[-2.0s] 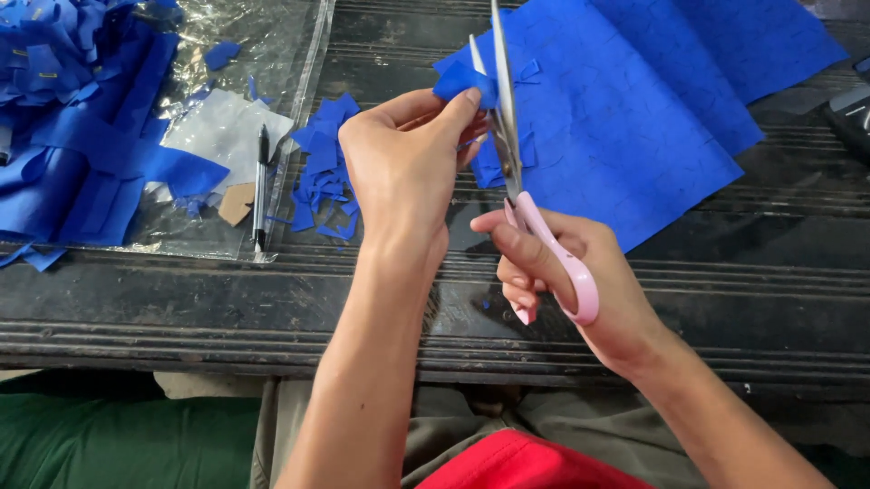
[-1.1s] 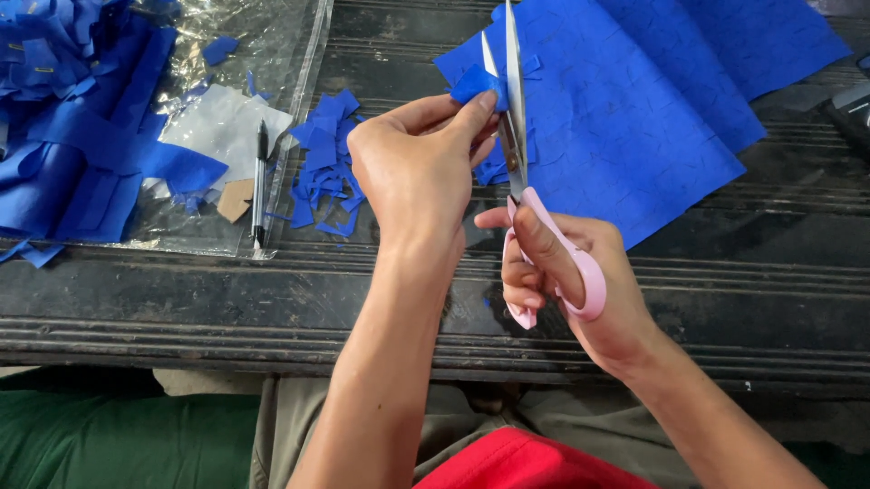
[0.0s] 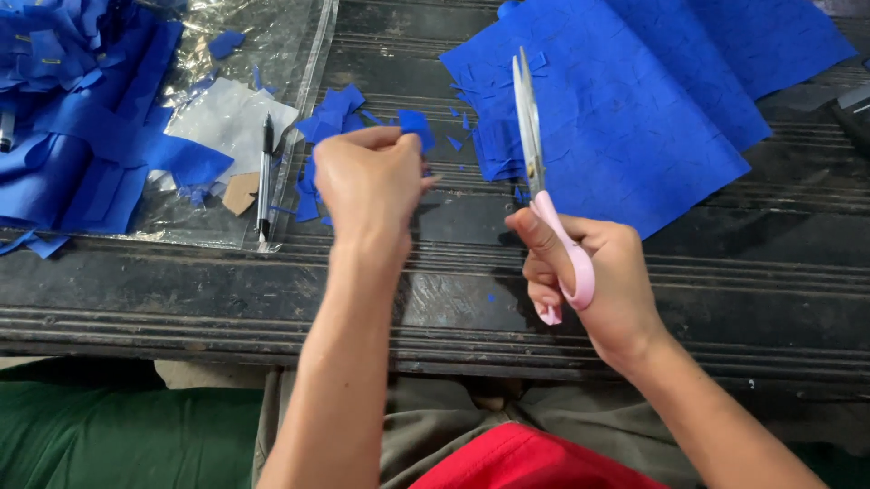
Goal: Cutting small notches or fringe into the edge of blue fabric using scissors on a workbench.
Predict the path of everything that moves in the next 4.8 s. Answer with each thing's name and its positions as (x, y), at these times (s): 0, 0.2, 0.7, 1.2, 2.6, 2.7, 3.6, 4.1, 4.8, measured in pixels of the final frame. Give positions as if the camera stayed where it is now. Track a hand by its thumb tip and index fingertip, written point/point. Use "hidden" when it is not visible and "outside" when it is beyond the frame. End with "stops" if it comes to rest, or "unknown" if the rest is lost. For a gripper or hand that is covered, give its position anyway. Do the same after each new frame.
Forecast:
pink-handled scissors: (537, 183) (559, 174) (565, 163) (579, 160) (589, 89) (595, 87) (542, 155) (524, 194) (527, 195)
small blue fabric piece: (416, 129) (372, 136) hidden hidden hidden hidden hidden hidden hidden
small blue fabric piece: hidden hidden hidden (507, 132) (506, 145) (508, 145) (479, 132) (480, 100) (490, 99)
left hand: (410, 148)/(411, 133) (375, 145)/(364, 145) (417, 121)/(429, 115) (502, 145)/(490, 118) (512, 151)/(490, 136) (514, 154)/(489, 138) (475, 120)/(467, 111) (480, 110)/(467, 103) (493, 109)/(476, 109)
right hand: (517, 216)/(508, 239) (536, 199)/(526, 226) (523, 213)/(532, 211) (534, 208)/(543, 206) (527, 151)/(549, 126) (529, 147)/(552, 123) (506, 216)/(505, 200) (513, 230)/(480, 240) (528, 227)/(488, 237)

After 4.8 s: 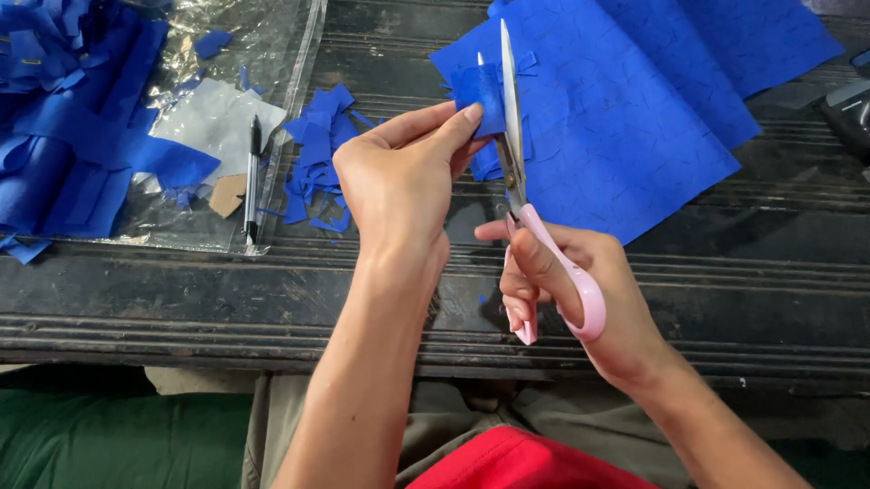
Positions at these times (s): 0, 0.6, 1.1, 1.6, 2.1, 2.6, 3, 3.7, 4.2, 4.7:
pink-handled scissors: (517, 194) (518, 200) (518, 203) (519, 209) (516, 214) (544, 193) (539, 179) (531, 199) (531, 200) (537, 192)
small blue fabric piece: (480, 98) (477, 103) (475, 107) (473, 115) (472, 122) (490, 147) (486, 146) (478, 108) (490, 101) (501, 103)
left hand: (481, 108)/(464, 108) (480, 112)/(464, 112) (480, 113)/(463, 115) (479, 120)/(466, 123) (476, 129)/(464, 131) (486, 155)/(479, 148) (487, 167)/(488, 152) (485, 112)/(460, 118) (502, 110)/(471, 115) (511, 113)/(482, 122)
right hand: (517, 227)/(478, 238) (514, 243)/(490, 252) (512, 249)/(492, 258) (507, 253)/(499, 274) (502, 259)/(503, 291) (521, 230)/(523, 262) (510, 226)/(516, 242) (514, 247)/(494, 242) (522, 240)/(488, 240) (529, 227)/(489, 234)

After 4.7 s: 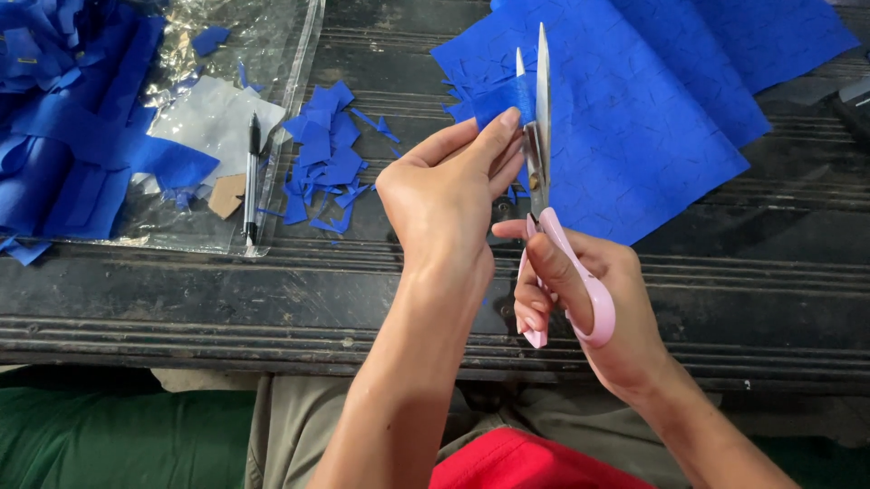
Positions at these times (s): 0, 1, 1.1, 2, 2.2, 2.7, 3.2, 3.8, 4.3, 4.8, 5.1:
pink-handled scissors: (540, 197) (540, 197) (539, 197) (526, 205) (518, 209) (523, 207) (526, 206) (526, 209) (532, 206) (522, 205) (521, 207)
small blue fabric piece: (503, 102) (503, 101) (502, 103) (462, 98) (464, 95) (478, 103) (484, 105) (485, 104) (459, 114) (474, 114) (482, 117)
left hand: (513, 116)/(484, 123) (515, 119)/(483, 122) (515, 118)/(483, 123) (461, 113)/(457, 108) (469, 113)/(458, 113) (482, 118)/(473, 120) (488, 119)/(481, 121) (491, 117)/(485, 121) (460, 131)/(460, 128) (471, 119)/(474, 125) (485, 123)/(478, 130)
right hand: (531, 234)/(491, 238) (529, 235)/(495, 248) (520, 236)/(494, 253) (522, 254)/(492, 243) (517, 255)/(481, 249) (520, 251)/(483, 249) (524, 251)/(487, 251) (514, 249)/(488, 262) (524, 247)/(493, 251) (519, 252)/(486, 251) (517, 252)/(483, 252)

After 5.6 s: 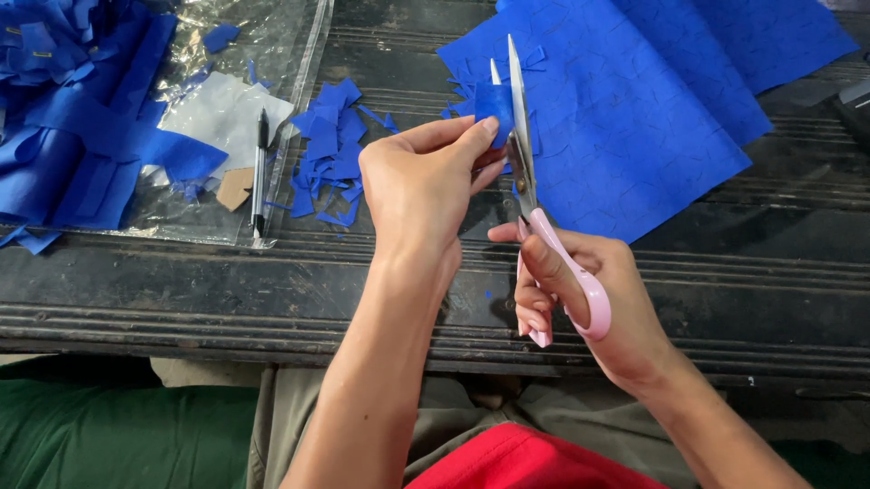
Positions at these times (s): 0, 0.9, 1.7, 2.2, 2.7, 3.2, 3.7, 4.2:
pink-handled scissors: (527, 197) (528, 199) (534, 197) (540, 194) (545, 188) (530, 194) (534, 204) (521, 201)
small blue fabric piece: (493, 111) (495, 112) (495, 115) (497, 116) (481, 102) (477, 95) (473, 87) (488, 106)
left hand: (495, 120)/(488, 123) (498, 121)/(487, 126) (503, 124)/(492, 128) (503, 125)/(495, 130) (477, 114)/(476, 113) (470, 109)/(464, 110) (460, 102)/(453, 100) (490, 112)/(480, 112)
right hand: (525, 236)/(489, 241) (516, 234)/(490, 253) (527, 241)/(501, 246) (524, 233)/(506, 255) (537, 232)/(507, 233) (525, 236)/(495, 238) (526, 251)/(494, 240) (520, 250)/(483, 238)

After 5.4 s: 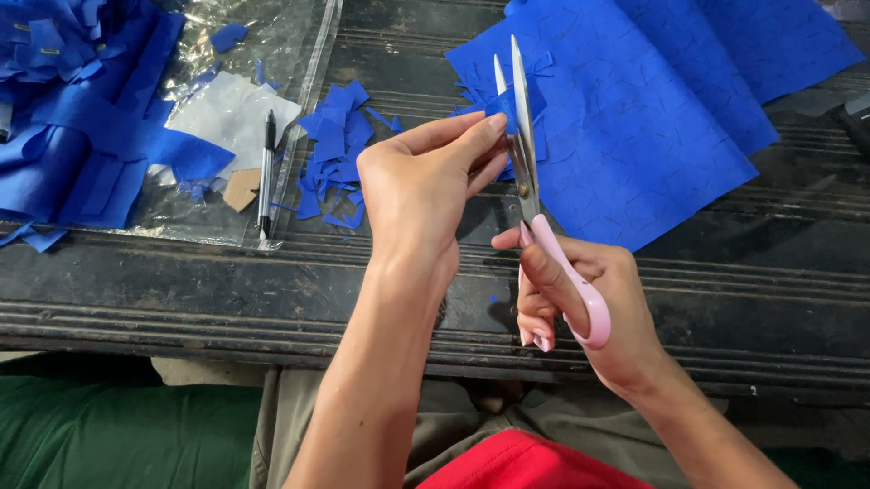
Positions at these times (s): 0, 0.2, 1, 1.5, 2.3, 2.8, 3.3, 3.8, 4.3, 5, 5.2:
pink-handled scissors: (529, 202) (529, 204) (522, 220) (528, 216) (530, 212) (528, 214) (562, 176) (610, 66) (559, 176) (545, 188) (546, 187)
small blue fabric piece: (500, 111) (501, 112) (474, 110) (493, 123) (498, 125) (496, 127) (484, 111) (507, 130) (498, 82) (507, 87) (510, 86)
left hand: (504, 120)/(493, 121) (503, 121)/(494, 121) (456, 121)/(463, 101) (482, 118)/(482, 117) (489, 124)/(488, 118) (489, 124)/(487, 118) (462, 107)/(465, 109) (521, 113)/(494, 111) (512, 99)/(485, 99) (525, 104)/(498, 110) (527, 105)/(501, 109)
right hand: (521, 242)/(493, 250) (521, 243)/(491, 251) (515, 277)/(485, 260) (531, 268)/(489, 255) (531, 259)/(493, 257) (527, 260)/(494, 259) (541, 221)/(510, 215) (539, 135)/(556, 96) (532, 226)/(508, 220) (534, 234)/(499, 229) (536, 233)/(499, 229)

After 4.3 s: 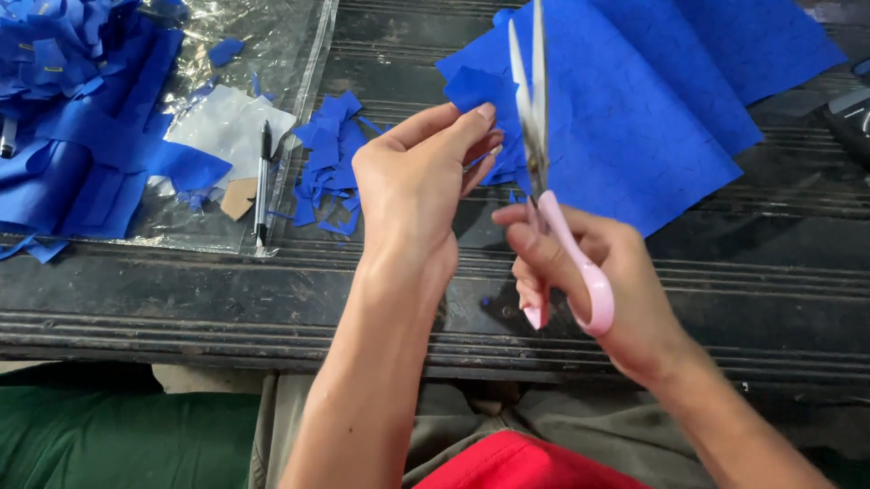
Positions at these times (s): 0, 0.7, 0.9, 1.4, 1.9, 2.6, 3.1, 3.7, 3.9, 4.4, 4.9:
pink-handled scissors: (540, 181) (527, 193) (527, 192) (529, 194) (529, 196) (562, 184) (579, 178) (581, 175) (604, 150) (621, 96) (606, 115)
small blue fabric piece: (478, 92) (487, 97) (490, 96) (489, 98) (493, 101) (391, 120) hidden hidden hidden hidden hidden
small blue fabric piece: hidden hidden hidden hidden hidden hidden hidden (495, 125) (510, 111) (540, 160) (520, 161)
left hand: (492, 109)/(468, 109) (504, 113)/(481, 119) (506, 114)/(483, 118) (505, 115)/(483, 119) (509, 117)/(487, 124) (391, 146)/(396, 131) (420, 138)/(432, 133) (470, 127)/(475, 130) (503, 101)/(503, 92) (518, 172)/(539, 146) (514, 182)/(496, 151)
right hand: (515, 229)/(493, 224) (516, 236)/(485, 233) (517, 235)/(485, 233) (513, 235)/(488, 243) (510, 240)/(487, 248) (537, 218)/(521, 236) (553, 206)/(538, 230) (542, 206)/(575, 261) (557, 186)/(550, 197) (556, 150)/(565, 131) (533, 171)/(557, 143)

